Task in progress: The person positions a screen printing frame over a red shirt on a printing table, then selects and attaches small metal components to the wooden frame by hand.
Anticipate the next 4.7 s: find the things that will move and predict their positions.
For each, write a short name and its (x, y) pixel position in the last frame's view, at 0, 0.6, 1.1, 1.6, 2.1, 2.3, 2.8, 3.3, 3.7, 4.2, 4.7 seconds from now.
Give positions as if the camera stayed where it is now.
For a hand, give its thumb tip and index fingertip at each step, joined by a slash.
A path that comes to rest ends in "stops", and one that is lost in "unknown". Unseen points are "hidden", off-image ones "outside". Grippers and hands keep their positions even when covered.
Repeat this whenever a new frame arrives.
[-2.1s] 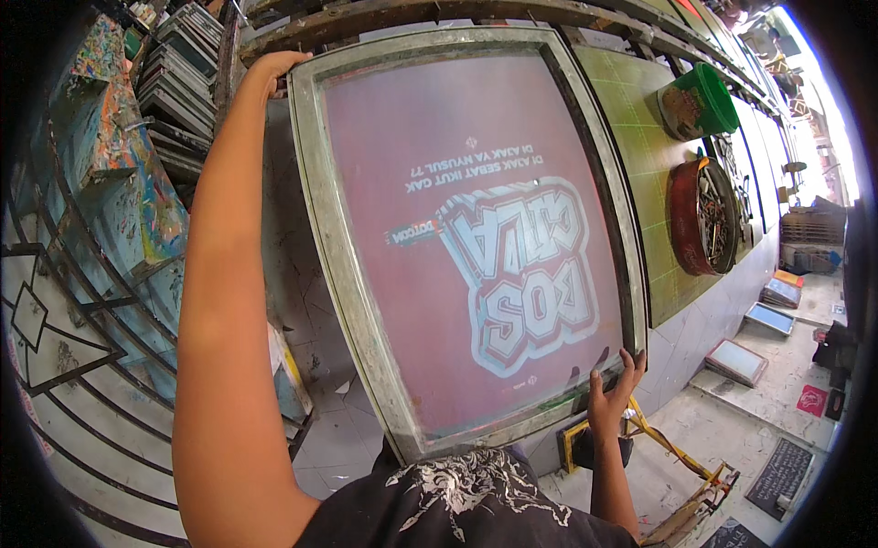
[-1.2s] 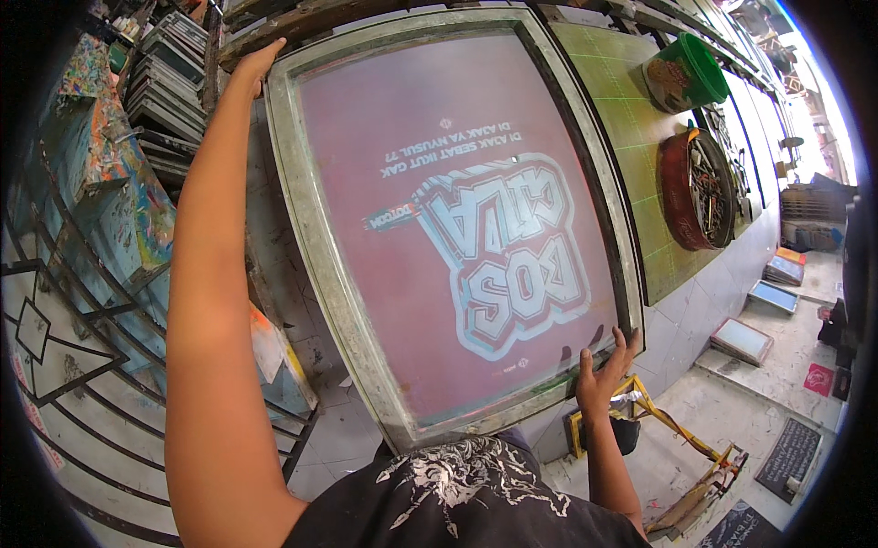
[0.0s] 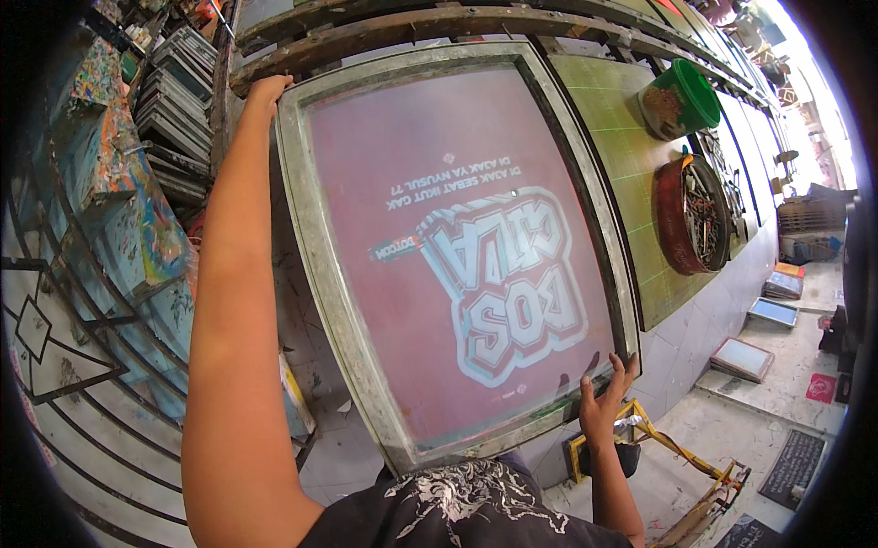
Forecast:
screen printing frame with purple mesh: (450, 238) (445, 237) (436, 239) (456, 235) (458, 231) (449, 228) (461, 225) (462, 224) (461, 226) (461, 223) (468, 226)
left hand: (293, 74)/(286, 87) (263, 80)/(262, 96) (327, 462)/(332, 455) (382, 479)/(387, 469) (375, 467)/(377, 456) (380, 451)/(377, 438) (381, 444)/(374, 428) (384, 445)/(378, 429) (381, 448)/(372, 431) (379, 439)/(365, 420) (379, 434)/(366, 416)
right hand: (585, 379)/(613, 356) (616, 310)/(629, 286) (512, 30)/(514, 37) (492, 32)/(493, 39) (495, 35)/(514, 39) (561, 122)/(566, 103) (611, 299)/(607, 293) (612, 298)/(608, 293) (611, 300)/(608, 292) (620, 309)/(611, 301) (619, 312)/(612, 305)

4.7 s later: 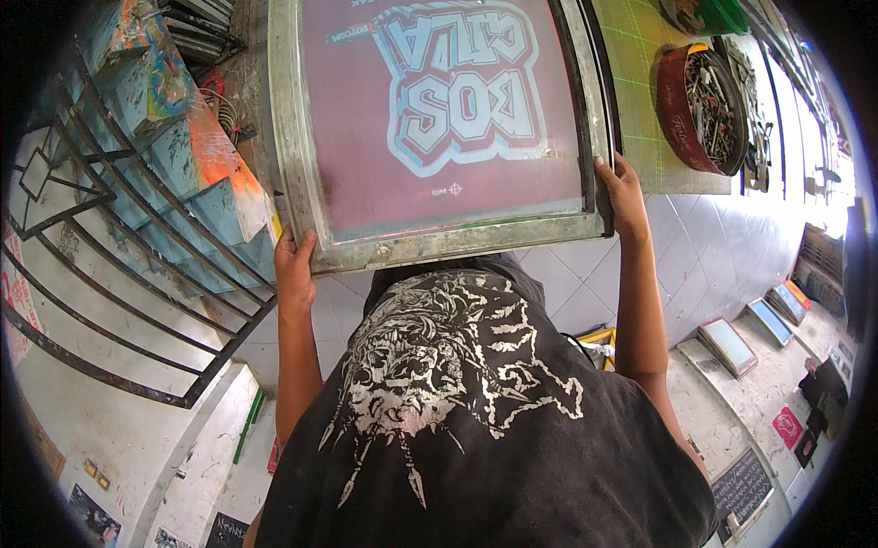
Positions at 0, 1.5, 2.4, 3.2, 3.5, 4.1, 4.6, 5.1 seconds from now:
screen printing frame with purple mesh: (425, 22) (425, 20) (430, 37) (430, 54) (427, 41) (427, 40) (433, 72) (428, 41)
left hand: (310, 231)/(305, 216) (309, 228)/(304, 213) (315, 244)/(307, 230) (410, 29)/outside (429, 19)/outside (430, 29)/outside unknown
right hand: (596, 159)/(591, 156) (596, 159)/(590, 155) (595, 179)/(593, 169) (602, 167)/(602, 159) (600, 158)/(598, 151) (601, 154)/(596, 149) (602, 158)/(599, 151) (607, 166)/(609, 159)

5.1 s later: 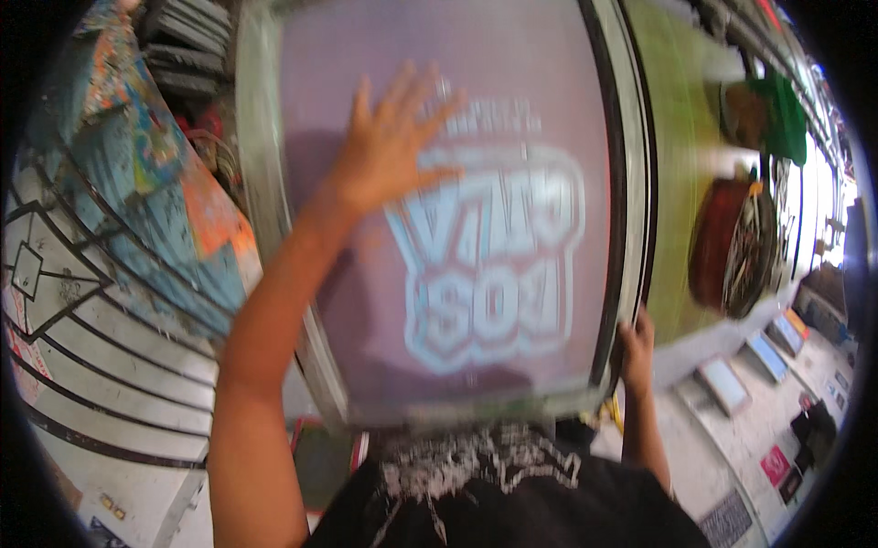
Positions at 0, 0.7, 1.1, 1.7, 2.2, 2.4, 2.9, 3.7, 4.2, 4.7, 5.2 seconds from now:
screen printing frame with purple mesh: (450, 170) (461, 190) (461, 194) (461, 192) (460, 196) (460, 196) (462, 165) (453, 200) (451, 190) (454, 205) (453, 197)
right hand: (625, 324)/(628, 304) (626, 297)/(617, 288) (625, 297)/(615, 288) (625, 298)/(614, 289) (628, 295)/(616, 288) (628, 296)/(616, 288) (624, 301)/(615, 292) (623, 322)/(620, 307) (625, 324)/(619, 309) (623, 327)/(619, 308) (639, 236)/(634, 208)

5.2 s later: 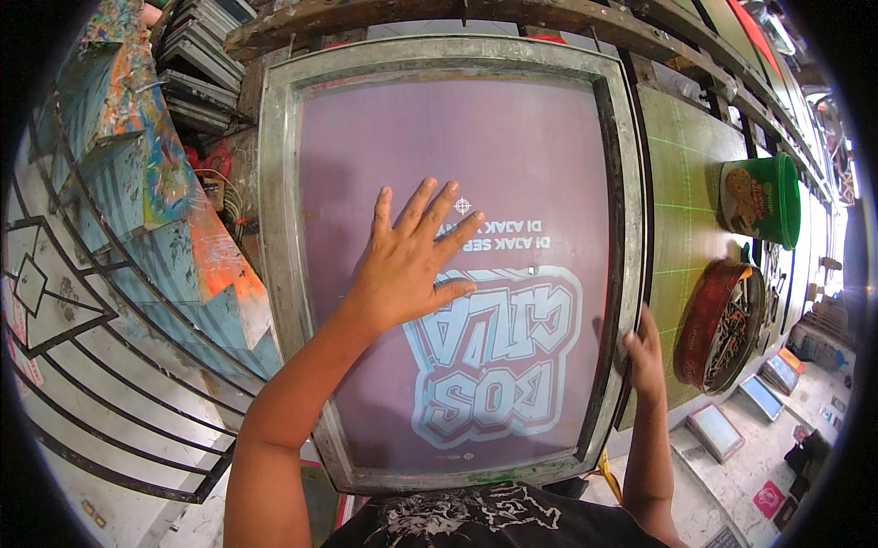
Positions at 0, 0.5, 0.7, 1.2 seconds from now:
right hand: (627, 333)/(626, 301) (631, 210)/(619, 196) stops

